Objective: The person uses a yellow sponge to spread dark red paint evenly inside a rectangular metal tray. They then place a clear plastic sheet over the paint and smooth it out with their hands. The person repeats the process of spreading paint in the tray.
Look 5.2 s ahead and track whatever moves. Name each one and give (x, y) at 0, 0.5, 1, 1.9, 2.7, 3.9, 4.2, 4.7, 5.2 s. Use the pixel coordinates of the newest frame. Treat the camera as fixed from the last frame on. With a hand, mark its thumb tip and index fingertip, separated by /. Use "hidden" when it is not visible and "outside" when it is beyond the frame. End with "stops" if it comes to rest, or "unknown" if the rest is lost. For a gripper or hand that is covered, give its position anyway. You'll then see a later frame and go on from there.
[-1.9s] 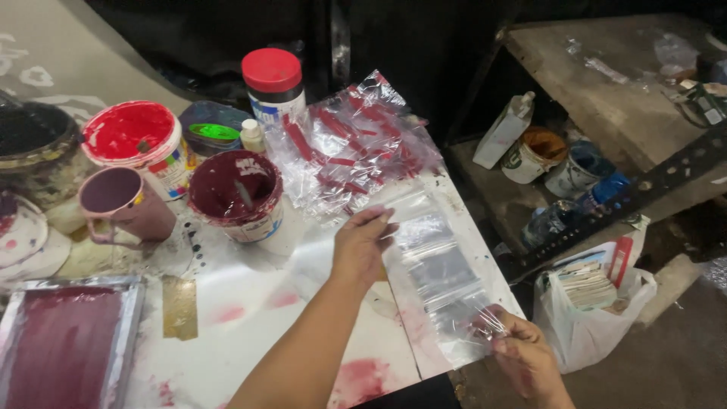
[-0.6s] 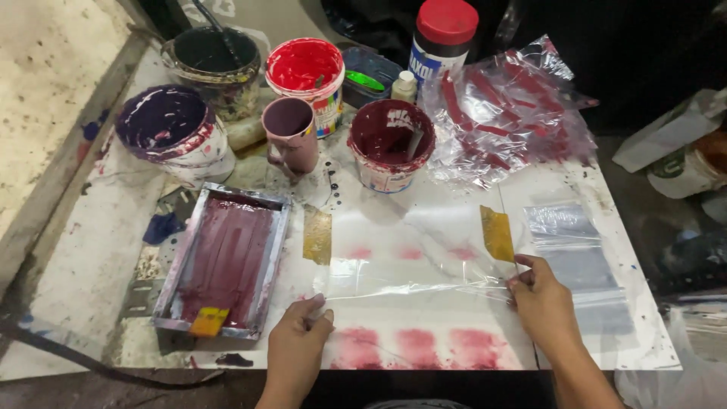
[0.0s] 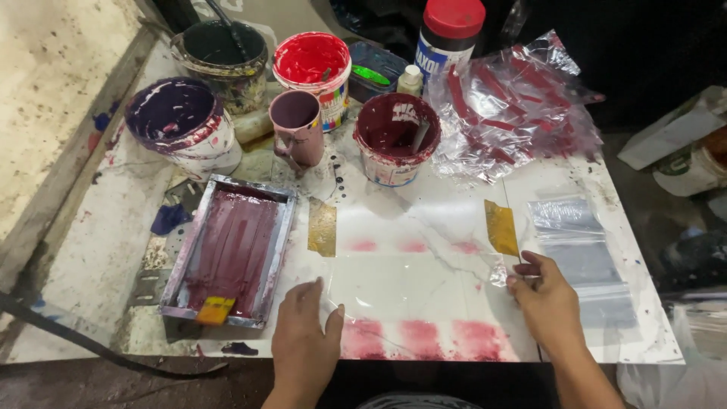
left hand: (338, 309)/(320, 281) (354, 302)/(343, 269) (357, 306)/(336, 262) (351, 306)/(329, 262) (326, 308)/(330, 284) (354, 310)/(337, 273) (354, 312)/(337, 274) (353, 312)/(336, 274) (350, 310)/(326, 275)
right hand: (513, 278)/(524, 254) (523, 280)/(517, 251) (521, 280)/(520, 259) (471, 320)/(490, 278) (473, 318)/(489, 276) (475, 315)/(490, 277) (478, 311)/(495, 275) (474, 297)/(487, 262) (474, 299)/(487, 262)

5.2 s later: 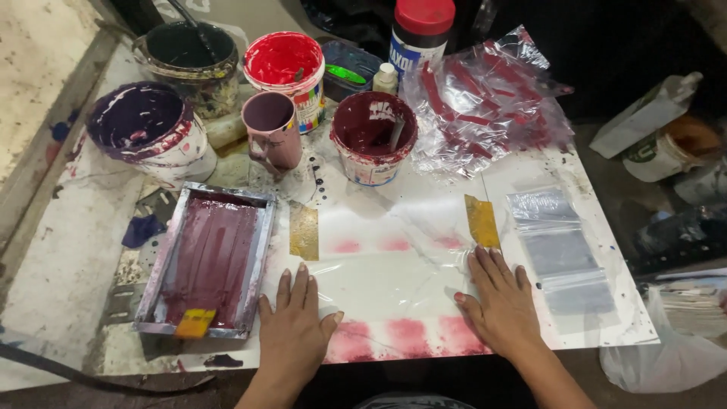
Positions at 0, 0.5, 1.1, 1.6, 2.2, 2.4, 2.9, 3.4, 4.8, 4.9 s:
rectangular metal screen tray with red paint: (208, 261) (208, 261) (208, 261) (208, 261) (208, 261) (208, 261) (208, 261) (225, 258) (329, 281) (351, 280)
yellow sponge squeegee: (195, 323) (195, 323) (195, 323) (195, 323) (195, 323) (195, 323) (195, 323) (195, 323) (314, 353) (343, 350)
left hand: (337, 313)/(311, 278) (341, 311)/(314, 274) (344, 313)/(321, 275) (339, 315)/(321, 280) (332, 311)/(320, 278) (332, 310)/(319, 277) (195, 267)/(186, 254) (170, 258)/(156, 260) (280, 276)/(267, 282) (306, 274)/(295, 278)
right hand: (460, 293)/(472, 257) (462, 294)/(473, 255) (478, 291)/(486, 260) (487, 298)/(490, 276) (524, 286)/(504, 270) (501, 293)/(494, 273) (470, 302)/(469, 274) (334, 314)/(324, 288) (481, 302)/(478, 289) (498, 303)/(500, 284)

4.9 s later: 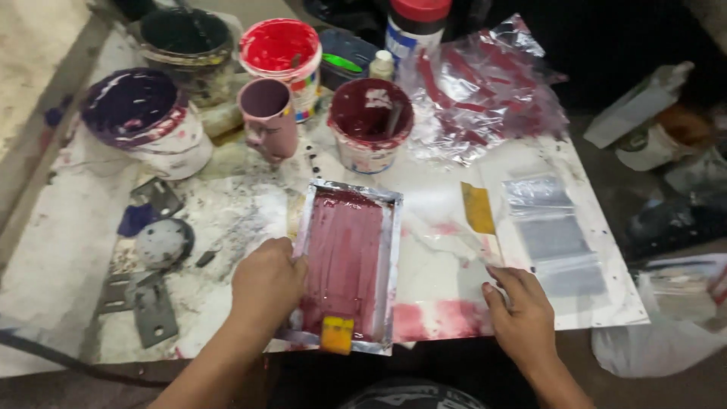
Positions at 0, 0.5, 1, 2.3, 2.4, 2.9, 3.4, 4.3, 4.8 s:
rectangular metal screen tray with red paint: (344, 267) (394, 268) (409, 268) (449, 264) (443, 263) (452, 268) stops
yellow sponge squeegee: (336, 334) (398, 332) (414, 334) (463, 329) stops
left hand: (299, 260)/(288, 265) (354, 264)/(341, 276) (365, 265)/(353, 279) (410, 266)/(398, 269) (404, 269)/(394, 277) (414, 271)/(400, 273) stops
right hand: (490, 287)/(491, 268) (480, 296)/(484, 262) (483, 295)/(488, 263) (524, 341)/(517, 324) (522, 343)/(513, 324) (529, 344)/(519, 326) stops

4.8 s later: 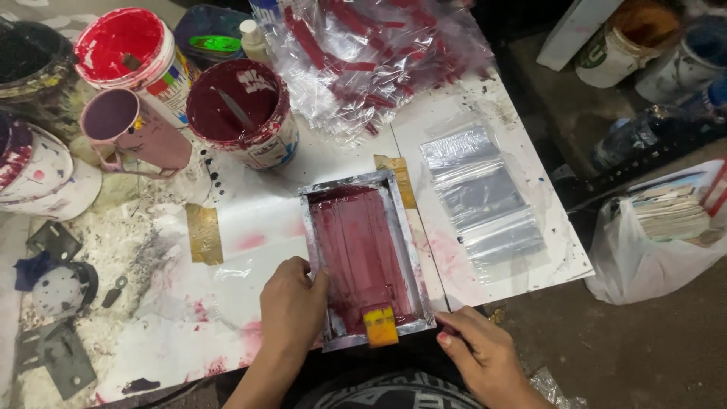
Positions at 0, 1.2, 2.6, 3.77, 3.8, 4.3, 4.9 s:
yellow sponge squeegee: (381, 326) (381, 325) (377, 323) (361, 318) (362, 315) (380, 312) (371, 304)
left hand: (322, 270)/(311, 273) (324, 269)/(314, 276) (342, 332)/(321, 284) (351, 335)/(324, 281) (352, 337)/(324, 281) (361, 344)/(330, 289) (360, 345)/(329, 293)
right hand: (442, 335)/(436, 312) (442, 333)/(435, 309) (379, 342)/(377, 319) (372, 321)/(363, 308) (372, 318)/(364, 304) (380, 318)/(383, 321) (367, 303)/(378, 307)

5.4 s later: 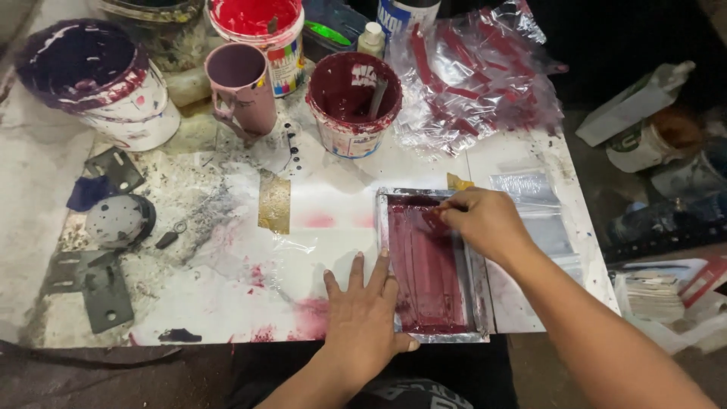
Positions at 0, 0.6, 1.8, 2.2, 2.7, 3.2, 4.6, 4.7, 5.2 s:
yellow sponge squeegee: (440, 218) (429, 214) (428, 212) (444, 315) (434, 314) (434, 214) (429, 221) (431, 220) (422, 227)
right hand: (446, 212)/(440, 212) (430, 214)/(438, 217) (441, 212)/(435, 202) (443, 316)/(439, 310) (431, 308)/(441, 314) (445, 207)/(448, 210) (436, 225)/(440, 226) (443, 221)/(436, 217) (421, 227)/(437, 232)

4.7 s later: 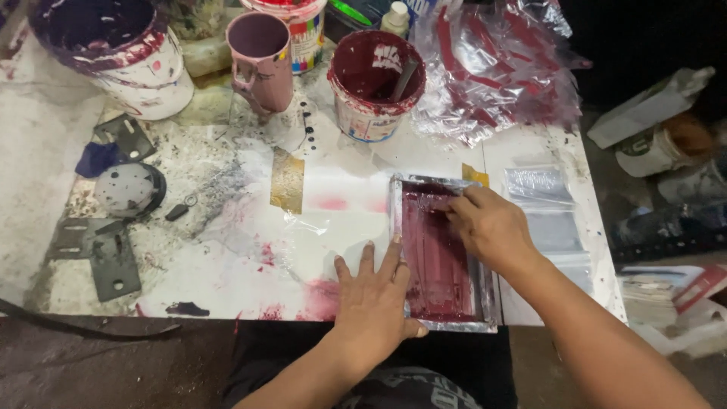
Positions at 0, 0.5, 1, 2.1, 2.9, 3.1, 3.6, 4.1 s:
yellow sponge squeegee: (445, 210) (435, 217) (438, 311) (439, 304) (441, 302) (440, 308) (441, 203) (436, 288)
right hand: (458, 212)/(451, 207) (434, 217)/(450, 223) (450, 315)/(448, 315) (453, 313)/(442, 306) (453, 316)/(439, 299) (449, 317)/(442, 308) (448, 202)/(451, 202) (453, 305)/(438, 284)

